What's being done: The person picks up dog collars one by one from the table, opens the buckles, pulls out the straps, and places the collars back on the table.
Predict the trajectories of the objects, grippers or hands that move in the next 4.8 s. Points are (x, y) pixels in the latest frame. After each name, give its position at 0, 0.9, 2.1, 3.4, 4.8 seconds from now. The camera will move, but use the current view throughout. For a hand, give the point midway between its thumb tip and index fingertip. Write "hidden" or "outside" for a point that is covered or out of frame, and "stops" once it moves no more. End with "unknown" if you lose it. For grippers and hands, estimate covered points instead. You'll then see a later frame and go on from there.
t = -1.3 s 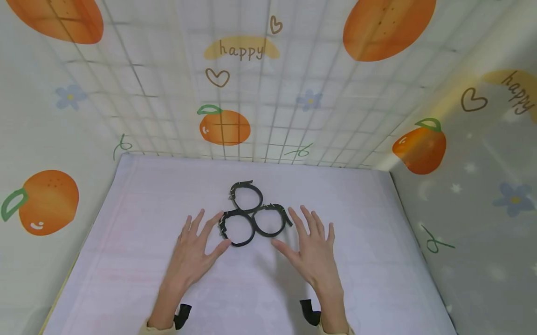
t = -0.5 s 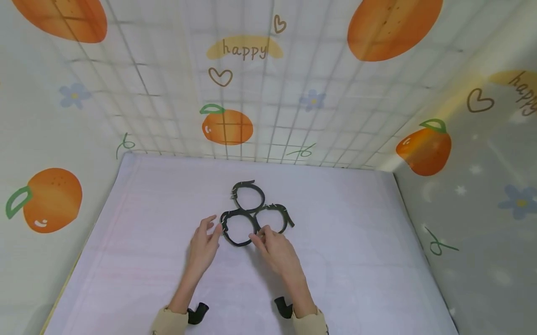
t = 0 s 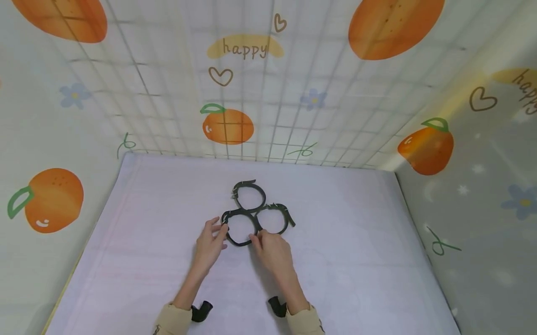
black dog collar: (240, 228) (241, 228) (251, 237) (255, 229) (256, 225)
left hand: (242, 219) (242, 213) (264, 223) (267, 209) (265, 196)
right hand: (272, 237) (274, 237) (267, 224) (272, 214) (274, 206)

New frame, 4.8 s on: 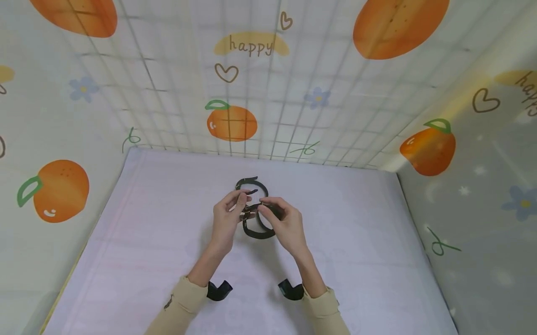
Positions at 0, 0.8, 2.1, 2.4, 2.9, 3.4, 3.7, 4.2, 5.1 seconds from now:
left hand: (268, 193) (273, 199) (277, 205) (275, 203) (274, 204) (272, 202) (274, 202) (270, 203) (269, 205)
right hand: (276, 203) (283, 198) (287, 197) (280, 199) (277, 202) (279, 206) (282, 204) (288, 202) (292, 203)

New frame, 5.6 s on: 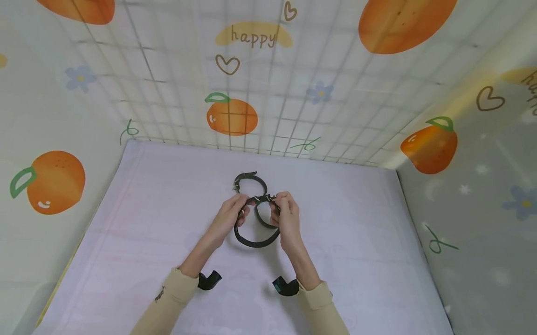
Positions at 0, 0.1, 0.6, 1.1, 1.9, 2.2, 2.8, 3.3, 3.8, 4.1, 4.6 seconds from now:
black dog collar: (257, 223) (257, 224) (259, 233) (256, 227) (260, 168) (262, 162) stops
left hand: (269, 199) (269, 199) (261, 197) (243, 181) (224, 160) (229, 155) (232, 155) (230, 158) (231, 156) (238, 157) (258, 172)
right hand: (293, 200) (291, 201) (303, 193) (310, 176) (331, 167) (329, 162) (328, 161) (327, 165) (325, 162) (310, 163) (281, 174)

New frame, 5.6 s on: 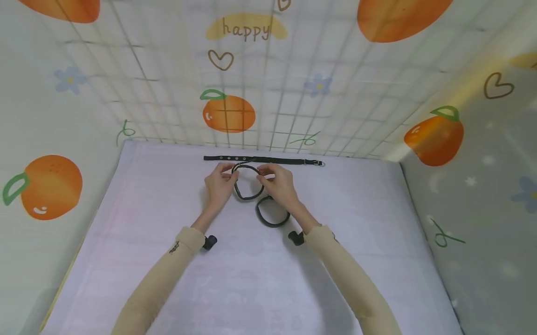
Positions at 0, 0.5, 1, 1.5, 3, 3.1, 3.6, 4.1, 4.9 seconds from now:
olive green dog collar: (248, 182) (245, 186) (248, 190) (251, 195) (255, 194) (255, 194) (251, 198) (246, 200) (249, 205)
left hand: (255, 167) (255, 174) (262, 180) (263, 184) (256, 176) (257, 176) (264, 180) stops
right hand: (275, 172) (273, 179) (268, 180) (266, 185) (273, 182) (273, 183) (273, 181) (265, 187) (265, 193)

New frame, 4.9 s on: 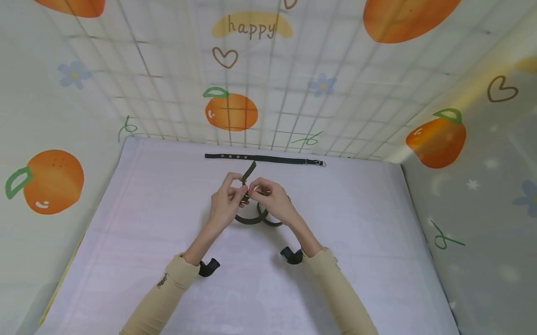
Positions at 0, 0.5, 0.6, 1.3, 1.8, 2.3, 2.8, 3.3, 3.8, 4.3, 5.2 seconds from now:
olive green dog collar: (250, 204) (249, 205) (250, 205) (249, 203) (251, 200) (251, 200) (250, 204) (252, 204) (251, 205) (254, 214) (259, 190)
left hand: (264, 183) (267, 184) (267, 184) (267, 183) (265, 189) (262, 193) (266, 187) (262, 190) (265, 186) (252, 183) (226, 164)
right hand: (267, 192) (270, 193) (271, 191) (269, 193) (274, 189) (281, 185) (277, 188) (282, 185) (280, 186) (292, 178) (327, 168)

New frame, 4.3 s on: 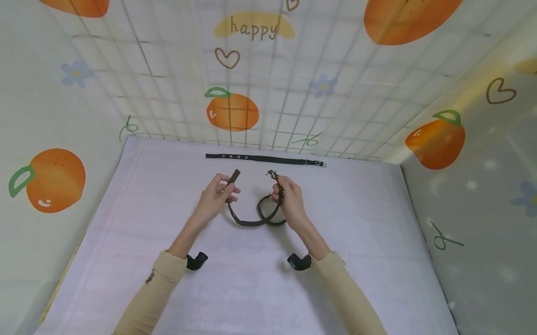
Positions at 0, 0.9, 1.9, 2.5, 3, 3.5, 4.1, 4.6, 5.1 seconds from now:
olive green dog collar: (254, 214) (260, 190) (264, 171) stops
left hand: (253, 183) (227, 164) (228, 162) (229, 161) (227, 162) (231, 164) (260, 175) (284, 194) (281, 196)
right hand: (292, 178) (327, 168) (340, 169) (341, 168) (343, 170) (343, 170) (326, 175) (300, 192) (299, 193)

